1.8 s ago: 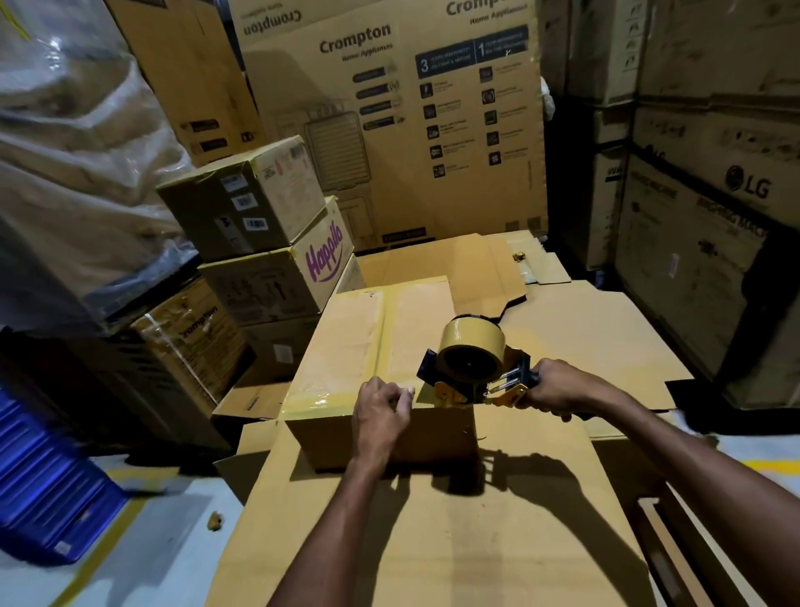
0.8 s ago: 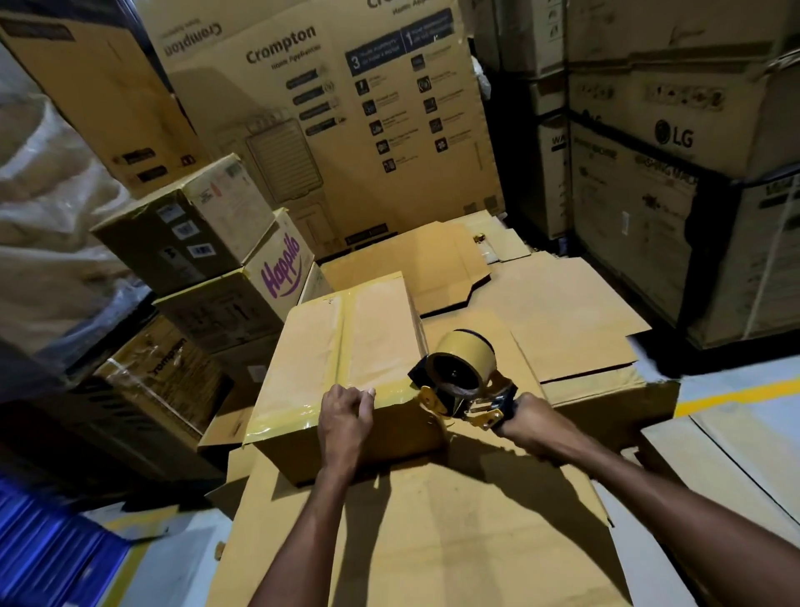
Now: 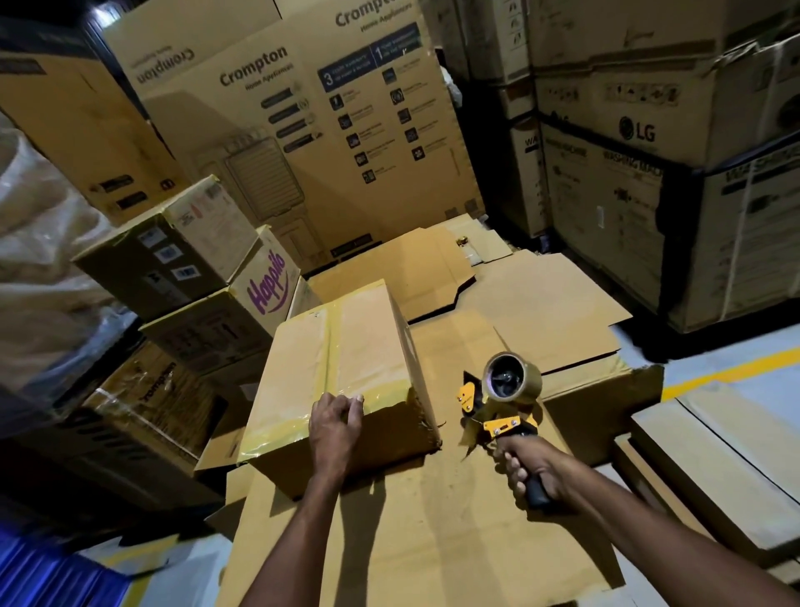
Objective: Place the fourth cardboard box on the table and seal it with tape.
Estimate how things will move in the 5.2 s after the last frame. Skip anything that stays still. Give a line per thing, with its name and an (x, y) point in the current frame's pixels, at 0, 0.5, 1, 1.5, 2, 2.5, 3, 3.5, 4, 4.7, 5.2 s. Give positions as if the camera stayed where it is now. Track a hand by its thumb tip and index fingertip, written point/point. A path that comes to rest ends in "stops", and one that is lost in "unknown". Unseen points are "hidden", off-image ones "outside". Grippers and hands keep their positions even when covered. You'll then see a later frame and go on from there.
left hand: (358, 398)/(357, 408) (358, 401)/(355, 412) (358, 399)/(353, 410) (369, 395)/(364, 402) (385, 420)/(376, 393) (396, 447)/(373, 399) (396, 453)/(379, 411) (332, 421)/(325, 412) (321, 457)/(326, 424) (293, 430)/(294, 419) (288, 452)/(288, 421)
right hand: (501, 460)/(511, 456) (453, 446)/(466, 485) (399, 416)/(418, 404) (415, 415)/(410, 399) (415, 418)/(408, 400) (390, 399)/(408, 379) (405, 407)/(399, 383) (350, 412)/(344, 393) (374, 436)/(349, 406) (343, 454)/(319, 414) (317, 430)/(311, 407)

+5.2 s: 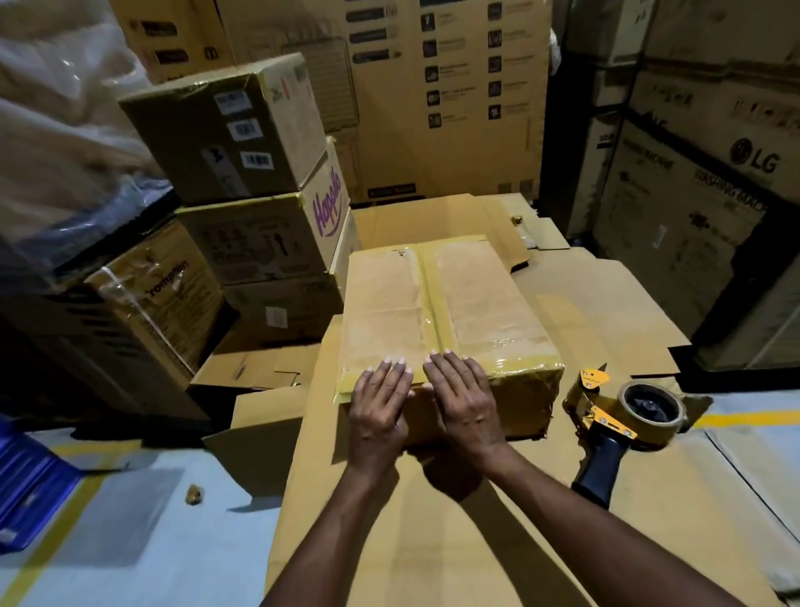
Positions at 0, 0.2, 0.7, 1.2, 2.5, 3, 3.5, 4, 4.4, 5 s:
left hand: (389, 401)/(405, 366) (388, 402)/(402, 370) (381, 390)/(378, 372) (378, 424)/(367, 391) (335, 394)/(340, 380) (332, 400)/(341, 382) (334, 402)/(340, 384) (337, 391)/(341, 381) (332, 381)/(332, 378) (398, 358)/(367, 389)
right hand: (435, 385)/(431, 358) (432, 387)/(432, 360) (410, 383)/(407, 358) (405, 390)/(407, 362) (394, 386)/(408, 375) (513, 376)/(522, 358) (547, 379)/(545, 347) (564, 376)/(550, 347) (570, 341)/(556, 338) (541, 344)/(531, 348)

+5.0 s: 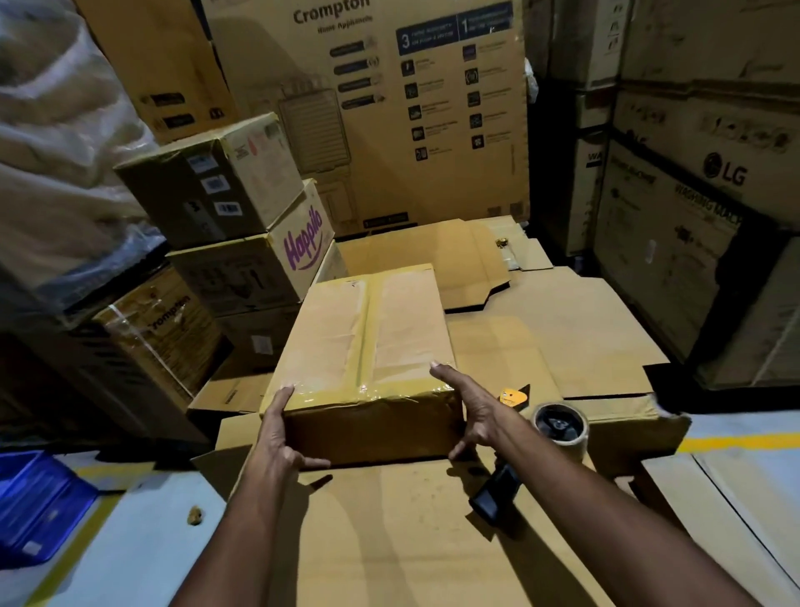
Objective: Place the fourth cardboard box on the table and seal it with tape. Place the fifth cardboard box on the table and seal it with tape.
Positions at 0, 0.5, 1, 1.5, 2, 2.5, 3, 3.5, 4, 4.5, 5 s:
tan cardboard box with yellow-taped edges: (370, 357) (366, 355) (371, 281) (512, 192) (603, 226) (573, 289) (569, 310) (572, 319) stops
left hand: (305, 382)/(293, 410) (297, 387)/(294, 413) (299, 330)/(301, 345) (476, 237)/(449, 263) (570, 249)/(543, 271) (554, 306)/(538, 326) (565, 343)/(552, 358) (676, 402)/(656, 406) outside outside outside
right hand: (426, 367)/(437, 371) (438, 372)/(436, 378) (460, 314)/(449, 325) (610, 228)/(604, 230) (680, 250)/(679, 266) (638, 298)/(645, 304) (631, 336)/(644, 348) (720, 449)/(746, 465) outside outside outside

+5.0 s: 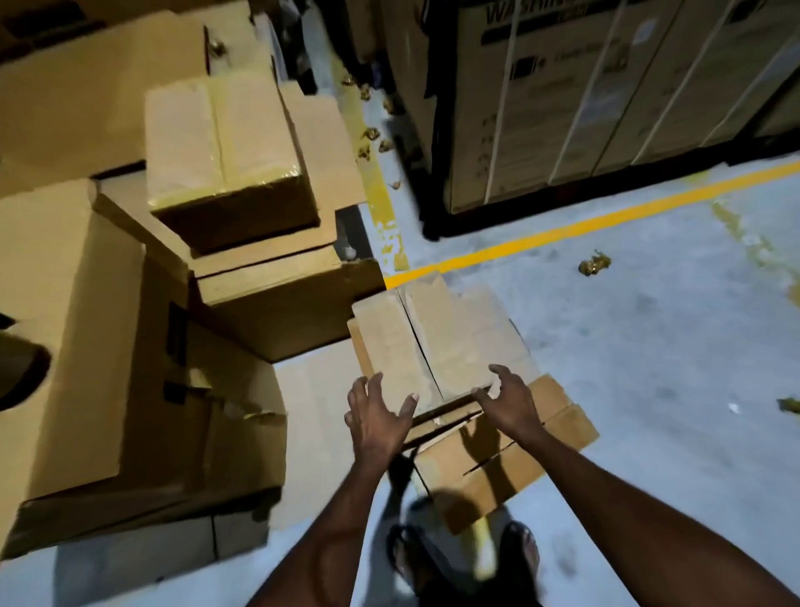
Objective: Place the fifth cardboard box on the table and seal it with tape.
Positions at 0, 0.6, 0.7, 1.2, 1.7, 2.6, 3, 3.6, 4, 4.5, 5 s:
yellow and black tape dispenser: (18, 365) (18, 365) (18, 365) (18, 365) (18, 365) (18, 365) (18, 365) (18, 365) (18, 365) (22, 359) outside
pale cardboard box with torn seam: (422, 348) (420, 347) (420, 346) (426, 378) (410, 308) outside outside outside outside outside outside
left hand: (413, 397)/(381, 380) (421, 394)/(377, 388) (421, 393)/(381, 395) (387, 363)/(370, 373) (328, 338)/(304, 335) outside outside outside outside outside outside
right hand: (474, 394)/(489, 372) (454, 376)/(490, 369) (455, 374)/(485, 376) (467, 334)/(495, 344) (455, 305)/(500, 304) outside outside outside outside outside outside

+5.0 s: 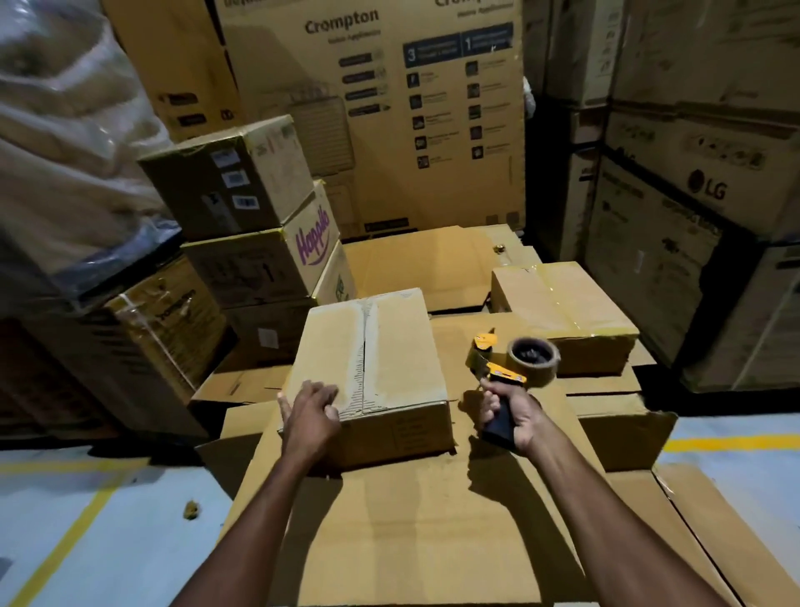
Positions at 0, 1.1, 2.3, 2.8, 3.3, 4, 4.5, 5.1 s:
yellow and black tape dispenser: (510, 373) (505, 294) (356, 300) (361, 302) (360, 300) (358, 309) (369, 319) (364, 325)
pale cardboard box with torn seam: (371, 369) (426, 402) (359, 369) stops
left hand: (330, 412)/(335, 390) (421, 428)/(387, 431) (320, 327)/(333, 335) (324, 334)/(334, 340) (320, 311)/(324, 334) (330, 328)/(330, 333) (333, 328)/(336, 339) (338, 333)/(343, 342)
right hand: (479, 388)/(490, 393) (493, 336)/(494, 341) (356, 335)/(360, 339) (362, 335)/(363, 337) (359, 336)/(363, 339) (364, 339)/(372, 344) (378, 348)/(383, 357) (370, 357)/(377, 361)

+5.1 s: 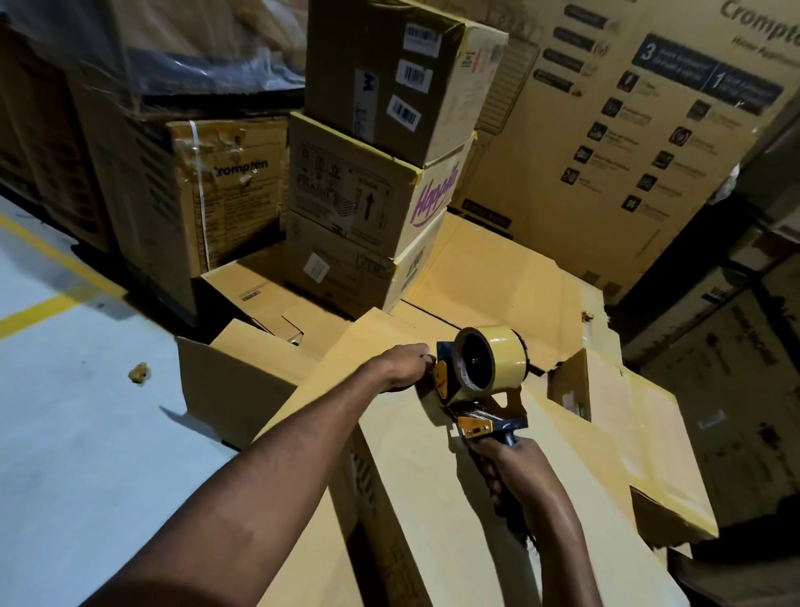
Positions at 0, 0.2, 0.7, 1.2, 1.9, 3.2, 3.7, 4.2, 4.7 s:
yellow and black tape dispenser: (482, 388) (481, 390) (480, 390) (488, 408) (513, 444) (586, 556) (596, 563) outside outside
pale cardboard box with torn seam: (481, 498) (481, 498) (481, 498) (481, 498) (492, 533) outside outside outside outside
left hand: (429, 357)/(427, 370) (428, 357)/(424, 364) (425, 363)/(416, 376) (435, 359)/(428, 358) (433, 387)/(447, 369) (492, 502)/(496, 459) (497, 510)/(501, 473) (509, 528)/(513, 487) (541, 581)/(549, 537)
right hand: (473, 444)/(485, 464) (472, 445)/(485, 464) (472, 449)/(494, 463) (484, 474)/(510, 489) (511, 518)/(538, 536) outside outside outside outside

